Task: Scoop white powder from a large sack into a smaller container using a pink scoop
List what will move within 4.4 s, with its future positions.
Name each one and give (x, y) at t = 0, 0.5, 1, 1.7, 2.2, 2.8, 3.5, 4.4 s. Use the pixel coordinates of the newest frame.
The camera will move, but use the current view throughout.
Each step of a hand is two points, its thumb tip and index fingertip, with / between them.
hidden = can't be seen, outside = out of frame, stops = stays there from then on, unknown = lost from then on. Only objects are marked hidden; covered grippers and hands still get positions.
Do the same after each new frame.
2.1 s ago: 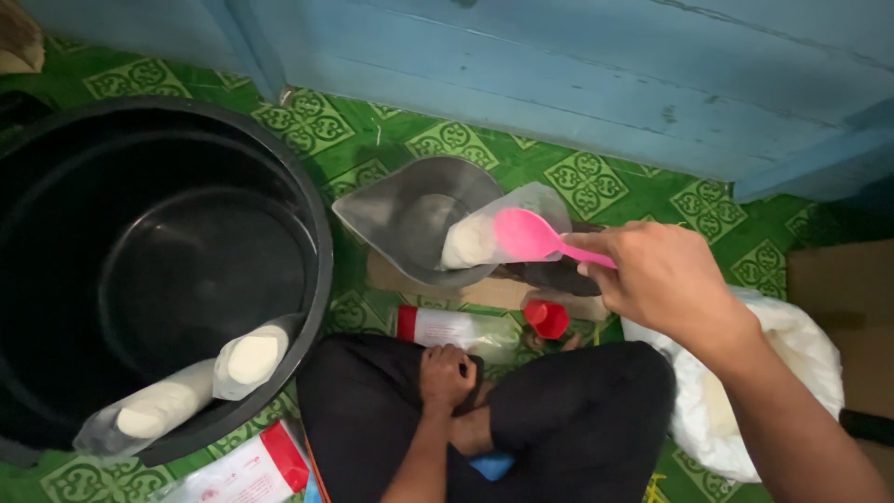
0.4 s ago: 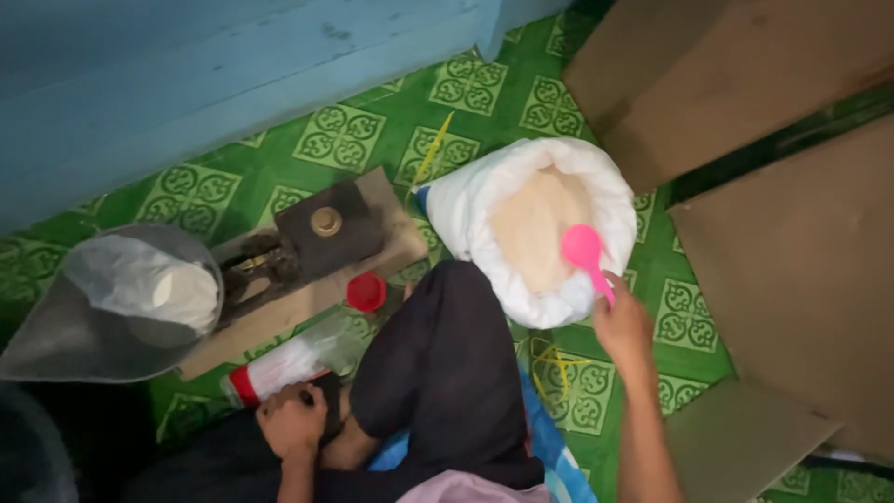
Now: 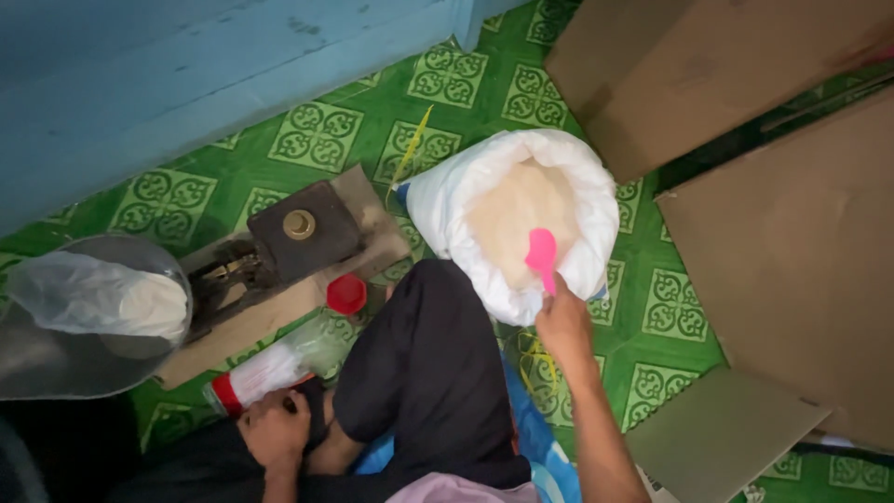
pink plastic scoop: (545, 263) (522, 230) (534, 252) (522, 255) (523, 255) (529, 255) (443, 236) (56, 349)
right hand: (550, 297)/(554, 272) (527, 257)/(527, 234) (546, 291)/(546, 263) (545, 284)/(539, 275) (539, 287)/(543, 269) (541, 290)/(548, 268) (493, 265)/(494, 237) (100, 355)/(106, 310)

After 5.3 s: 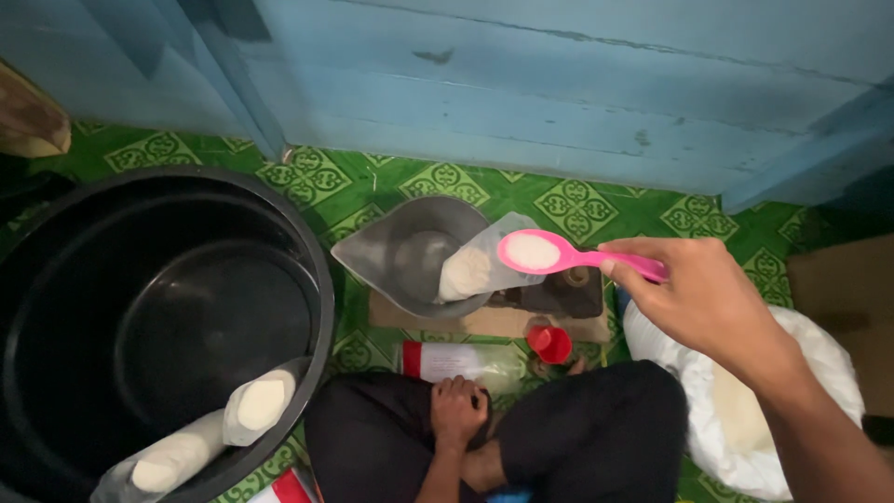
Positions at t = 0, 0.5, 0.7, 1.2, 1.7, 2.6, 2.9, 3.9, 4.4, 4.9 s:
pink plastic scoop: (567, 257) (547, 252) (544, 251) (543, 253) (533, 253) (522, 260) (523, 256) (520, 268) (525, 259) (551, 261)
right hand: (607, 264)/(603, 253) (581, 253)/(584, 246) (576, 251)/(582, 245) (577, 251)/(579, 247) (567, 252)/(568, 248) (552, 269)/(547, 250) (547, 273)/(546, 248) (552, 287)/(539, 260) (559, 282)/(543, 265) (589, 289)/(576, 262)

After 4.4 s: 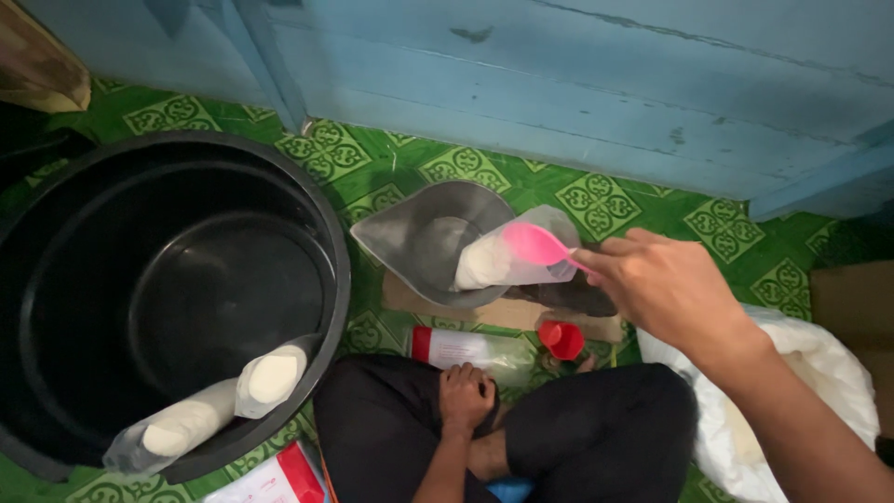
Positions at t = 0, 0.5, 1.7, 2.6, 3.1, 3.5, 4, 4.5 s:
pink plastic scoop: (556, 251) (585, 256) (818, 463) (784, 415) (803, 434) (807, 451) (786, 442) (782, 440)
right hand: (590, 279)/(575, 259) (623, 288)/(612, 259) outside/(835, 498) (781, 437)/(780, 427) (800, 466)/(811, 452) (820, 492)/(818, 479) (805, 481)/(796, 472) (807, 481)/(791, 470)

